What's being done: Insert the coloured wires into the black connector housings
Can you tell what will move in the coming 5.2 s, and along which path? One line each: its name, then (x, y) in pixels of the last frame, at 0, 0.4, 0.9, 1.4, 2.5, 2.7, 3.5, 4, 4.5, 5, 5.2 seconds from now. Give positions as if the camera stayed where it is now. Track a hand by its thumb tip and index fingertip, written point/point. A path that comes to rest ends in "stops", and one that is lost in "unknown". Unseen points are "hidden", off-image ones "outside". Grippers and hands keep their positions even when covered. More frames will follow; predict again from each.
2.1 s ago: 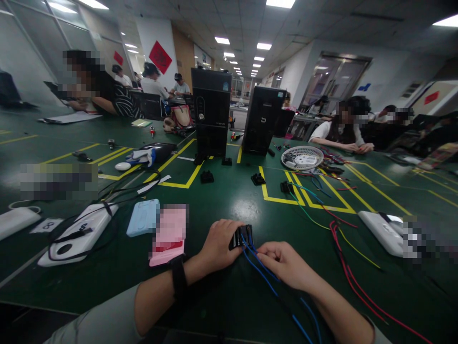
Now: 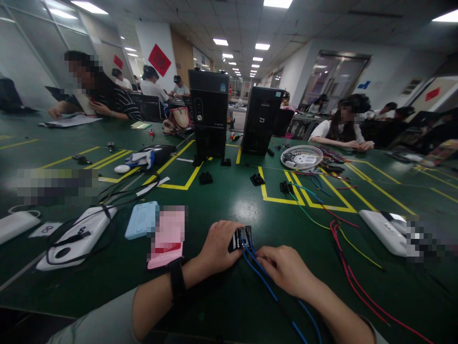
blue wire with black sleeve: (293, 295) (293, 295) (292, 294) (289, 293) (293, 294) (293, 294) (294, 295) (294, 296) (295, 290) (296, 287) (299, 287)
right hand: (259, 258)/(258, 265) (259, 257)/(258, 264) (258, 256)/(258, 264) (259, 252)/(256, 258) (258, 251)/(252, 247) (259, 253)/(252, 250) (258, 256)/(252, 253) (257, 255)/(251, 254) (260, 248)/(255, 249) (262, 244)/(255, 246) (264, 249)/(258, 250)

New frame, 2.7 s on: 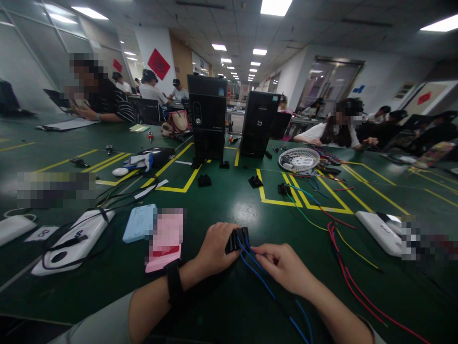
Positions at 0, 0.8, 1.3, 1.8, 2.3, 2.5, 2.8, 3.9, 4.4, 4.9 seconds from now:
right hand: (257, 255)/(250, 252) (256, 257)/(250, 255) (255, 257)/(249, 256) (258, 250)/(253, 251) (260, 246)/(253, 248) (262, 251)/(256, 252) (256, 257)/(248, 254) (259, 244)/(255, 247) (255, 254)/(252, 260) (257, 259)/(256, 265)

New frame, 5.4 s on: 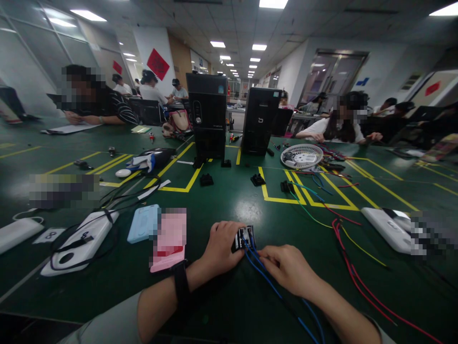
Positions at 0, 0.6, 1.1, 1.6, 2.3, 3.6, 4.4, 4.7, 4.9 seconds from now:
blue wire with black sleeve: (296, 294) (297, 294) (297, 296) (301, 297) (298, 297) (300, 302) stops
right hand: (262, 259)/(262, 266) (262, 257)/(261, 263) (258, 252)/(261, 262) (255, 253)/(257, 263) (256, 255)/(256, 253) (260, 254)/(262, 265) (261, 252)/(258, 259) (261, 255)/(260, 263) (261, 253)/(258, 258)

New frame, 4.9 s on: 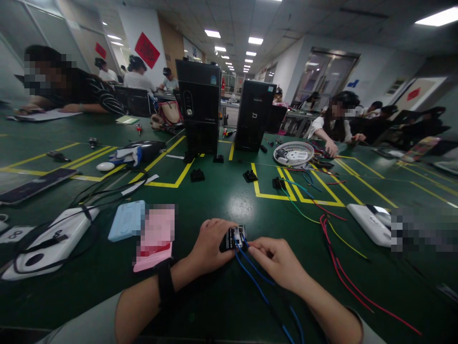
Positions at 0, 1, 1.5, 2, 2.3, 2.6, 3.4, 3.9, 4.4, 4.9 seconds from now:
right hand: (250, 249)/(247, 254) (248, 252)/(245, 251) (251, 247)/(245, 245) (250, 249)/(244, 246) (251, 249)/(244, 246) (250, 251)/(243, 247) (252, 248)/(245, 246) (251, 253)/(245, 250) (251, 251)/(245, 249) (252, 248)/(245, 245)

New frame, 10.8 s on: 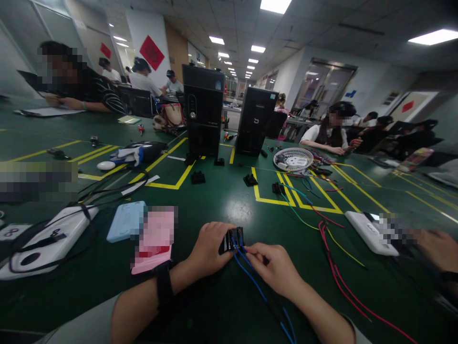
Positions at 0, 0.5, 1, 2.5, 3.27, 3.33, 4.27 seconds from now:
blue wire with black sleeve: (278, 299) (280, 296) (283, 279) (324, 218) (296, 191) (297, 192) hidden
left hand: (233, 250)/(237, 231) (234, 250)/(238, 231) (234, 250)/(237, 231) (228, 245)/(231, 227) (227, 243)/(232, 221) stops
right hand: (249, 254)/(244, 255) (253, 250)/(248, 251) (285, 240)/(283, 232) (283, 183)/(280, 181) (256, 180)/(258, 176) (256, 180)/(258, 177) unknown

